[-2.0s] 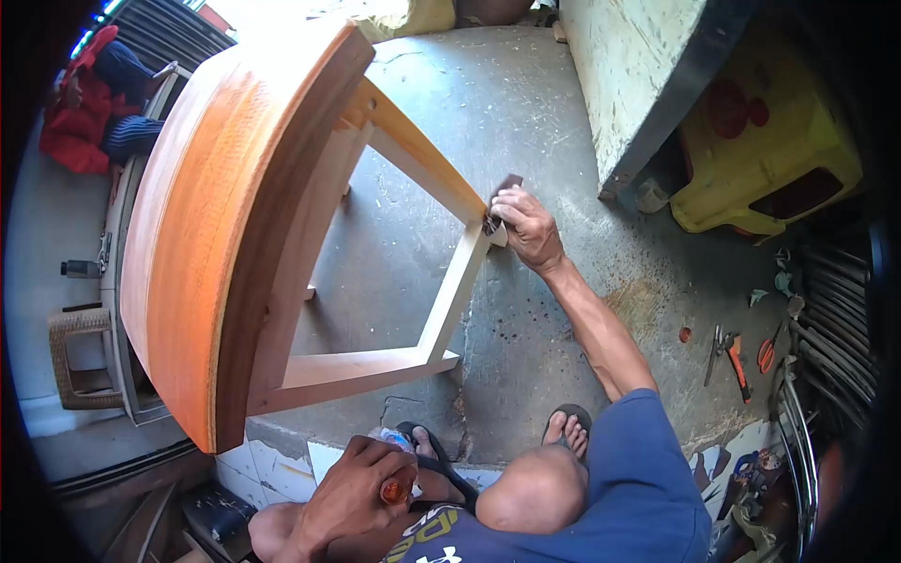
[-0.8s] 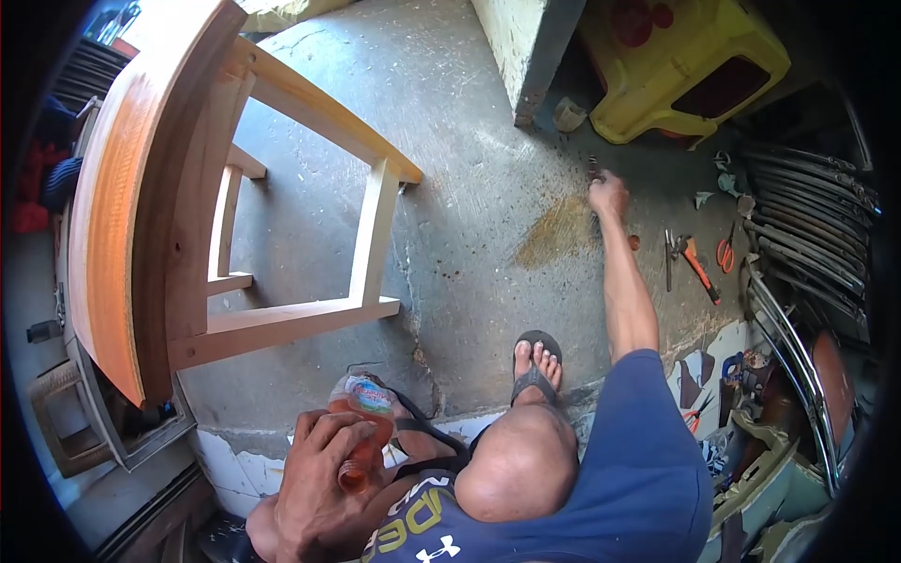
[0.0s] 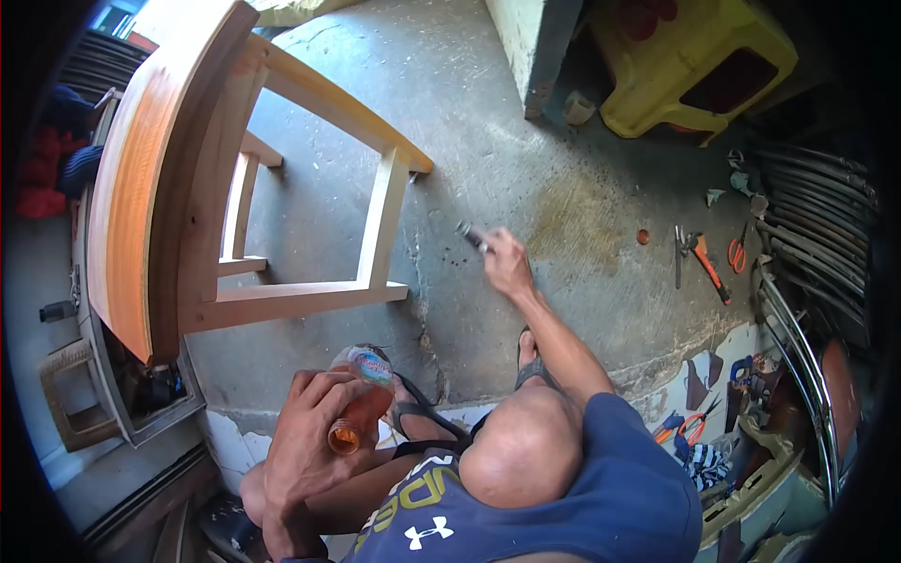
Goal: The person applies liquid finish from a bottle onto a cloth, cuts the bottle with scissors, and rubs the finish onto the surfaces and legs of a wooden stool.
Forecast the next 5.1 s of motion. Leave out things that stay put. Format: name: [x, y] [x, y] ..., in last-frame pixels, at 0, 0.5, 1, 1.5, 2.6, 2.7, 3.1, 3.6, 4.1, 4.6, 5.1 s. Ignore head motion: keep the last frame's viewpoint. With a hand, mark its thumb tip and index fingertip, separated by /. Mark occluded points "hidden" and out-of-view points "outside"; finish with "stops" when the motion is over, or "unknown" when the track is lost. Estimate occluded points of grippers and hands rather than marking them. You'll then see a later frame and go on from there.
plastic bottle of orange wood finish: [359, 397] [352, 414] [364, 407] [360, 412] [331, 427] [332, 424] [346, 401] [355, 370] [337, 364] [307, 376] [324, 361]
dark folded cloth with white stripes: [479, 238] [592, 168] [601, 198] [536, 301] [396, 316] [429, 192] [434, 291] [488, 282] [431, 308] [394, 316] [408, 277]
left hand: [370, 440]/[365, 391] [357, 452]/[351, 403] [366, 451]/[363, 404] [364, 452]/[357, 402] [342, 461]/[328, 413] [342, 458]/[329, 411] [345, 431]/[351, 383] [392, 387]/[342, 342] [374, 376]/[318, 332] [347, 379]/[310, 324] [363, 372]/[323, 313]
right hand: [485, 250]/[474, 233] [588, 171]/[585, 163] [600, 200]/[593, 191] [538, 310]/[535, 293] [408, 278]/[400, 263] [427, 201]/[424, 186] [436, 306]/[427, 291] [478, 289]/[476, 272] [428, 296]/[414, 292] [393, 332]/[382, 306] [412, 283]/[416, 240]

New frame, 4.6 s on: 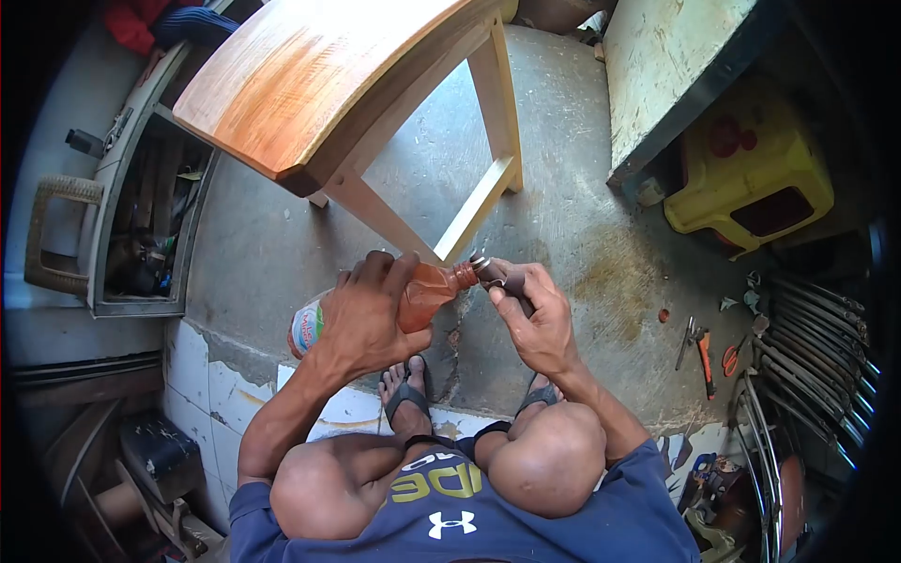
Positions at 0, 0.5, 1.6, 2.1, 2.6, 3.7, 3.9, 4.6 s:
plastic bottle of orange wood finish: [377, 308] [406, 299] [382, 312] [365, 313] [358, 321] [332, 316] [306, 304] [288, 307]
dark folded cloth with white stripes: [503, 280] [536, 250] [512, 278] [514, 280] [501, 280] outside outside outside
left hand: [416, 327]/[409, 258] [436, 326]/[433, 252] [448, 330]/[445, 262] [455, 325]/[451, 263] [447, 328]/[439, 265] [366, 330]/[310, 281] [336, 313]/[286, 276] [314, 314]/[268, 282]
right hand: [496, 294]/[494, 268] [543, 254]/[551, 225] [509, 297]/[504, 285] [514, 295]/[504, 306] [502, 292]/[493, 305] outside outside outside

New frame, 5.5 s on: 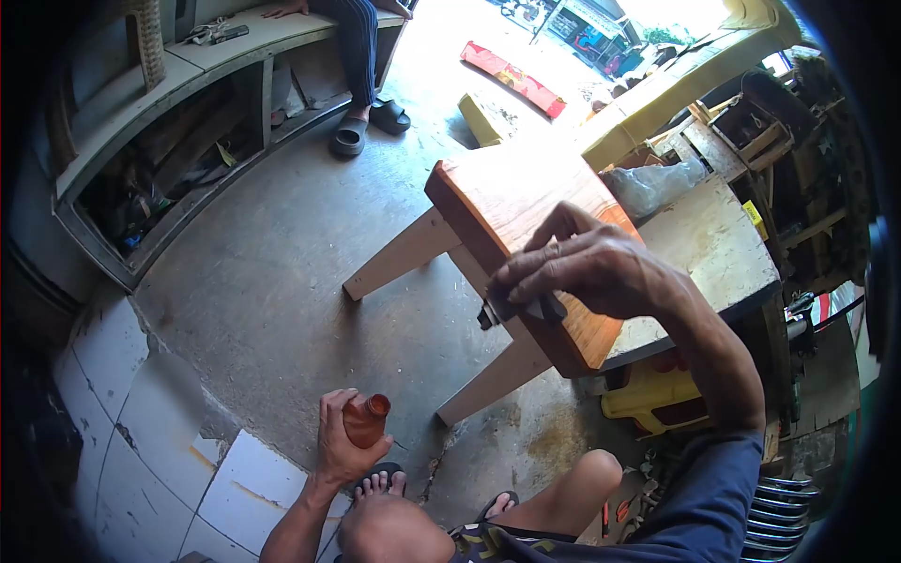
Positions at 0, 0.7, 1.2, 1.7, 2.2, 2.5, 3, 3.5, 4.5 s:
plastic bottle of orange wood finish: [362, 424] [385, 436] [346, 431] [190, 335] outside hidden hidden [842, 191] hidden
dark folded cloth with white stripes: [514, 304] [646, 261] [650, 323] [592, 236] [625, 248] [634, 300] [581, 422] [800, 131] [749, 192]
left hand: [388, 439]/[353, 391] [411, 445]/[362, 389] [372, 443]/[315, 383] [225, 357]/[145, 255] unknown
right hand: [541, 291]/[512, 305] [646, 265]/[645, 251] [642, 342]/[665, 315] [602, 263]/[599, 230] [637, 264]/[630, 249] [646, 327]/[642, 285] [590, 434]/[580, 391] [820, 179]/[802, 141] [771, 210]/[748, 198]

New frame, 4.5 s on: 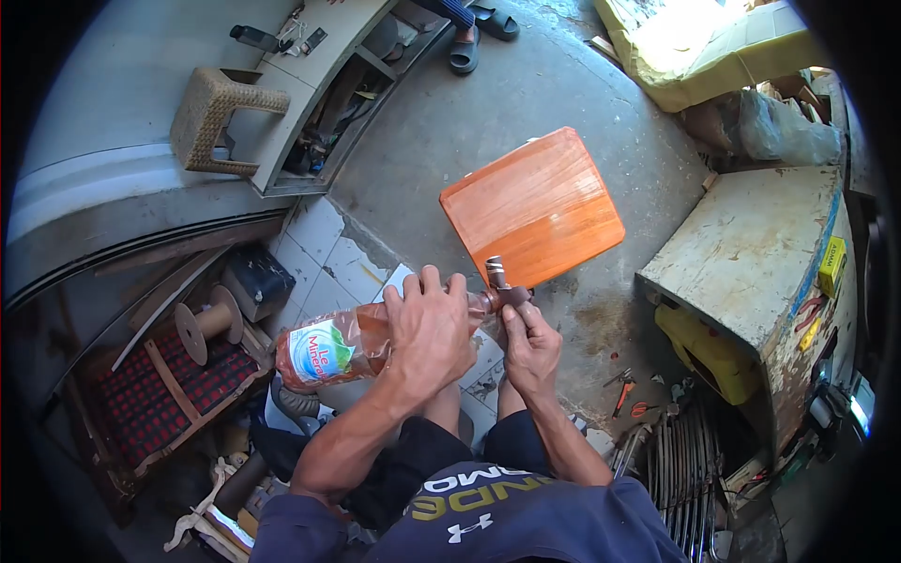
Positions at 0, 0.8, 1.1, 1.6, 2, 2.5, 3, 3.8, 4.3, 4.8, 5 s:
plastic bottle of orange wood finish: [377, 335] [412, 272] [388, 279] [396, 294] [404, 307] [412, 314] [412, 313] [384, 303] [453, 242] [432, 253] [429, 260]
dark folded cloth with white stripes: [505, 293] [581, 138] [432, 220] [512, 174] [592, 156] [579, 170] [481, 236] [498, 282] [502, 207] [489, 202] [522, 177]
left hand: [456, 333]/[450, 295] [431, 282]/[414, 242] [403, 296]/[388, 256] unknown
right hand: [507, 310]/[506, 294] [585, 143]/[587, 134] [454, 223]/[443, 208] [522, 189]/[513, 174] [596, 164]/[594, 155] [585, 184]/[583, 168] [494, 257]/[492, 241] [496, 295]/[489, 286] [508, 214]/[501, 206] [499, 217]/[491, 200] [528, 195]/[526, 177]

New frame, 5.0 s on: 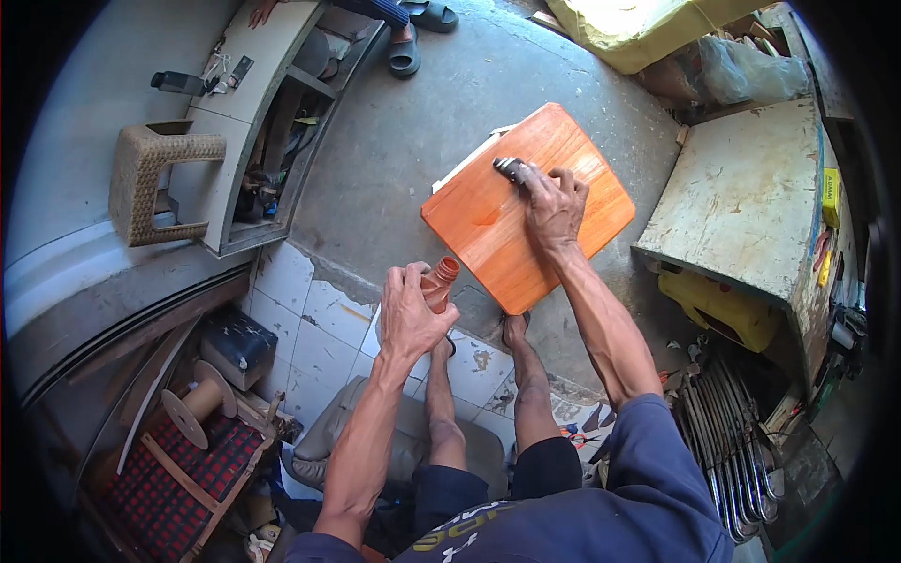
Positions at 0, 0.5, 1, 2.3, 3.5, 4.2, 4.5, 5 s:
plastic bottle of orange wood finish: [427, 296] [437, 278] [444, 277] [449, 274] [439, 274] stops
dark folded cloth with white stripes: [514, 173] [567, 214] [591, 225] [608, 228] [602, 227] stops
left hand: [443, 306]/[423, 270] [480, 277]/[461, 241] [491, 273]/[473, 237] [494, 268]/[476, 234] [487, 269]/[468, 235] stops
right hand: [525, 192]/[519, 172] [575, 234]/[572, 213] [596, 245]/[598, 226] [612, 250]/[615, 231] [605, 247]/[609, 228] stops

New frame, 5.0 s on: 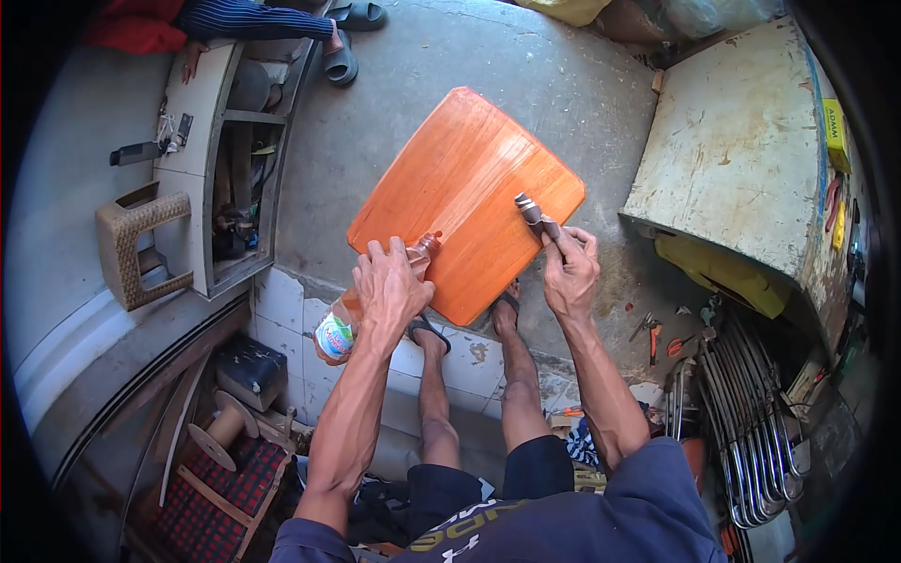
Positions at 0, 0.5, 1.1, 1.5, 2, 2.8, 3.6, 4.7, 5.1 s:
plastic bottle of orange wood finish: [370, 298] [370, 299] [371, 298] [371, 299] [379, 292] [357, 356] [345, 362] [336, 386] [328, 399]
dark folded cloth with white stripes: [536, 218] [534, 216] [537, 218] [532, 219] [451, 238] [396, 301] [508, 134] [443, 130] [328, 277]
left hand: [419, 285]/[397, 253] [419, 285]/[396, 253] [418, 285]/[396, 253] [418, 285]/[396, 254] [394, 298]/[369, 269] [375, 365]/[349, 339] [365, 369]/[335, 343] [354, 393]/[325, 369] [348, 403]/[317, 380]
right hand: [548, 242]/[546, 220] [546, 240]/[545, 219] [548, 240]/[547, 220] [541, 241]/[541, 221] [479, 259]/[468, 235] [411, 312]/[402, 296] [523, 147]/[512, 130] [454, 148]/[440, 130] [347, 278]/[330, 266]

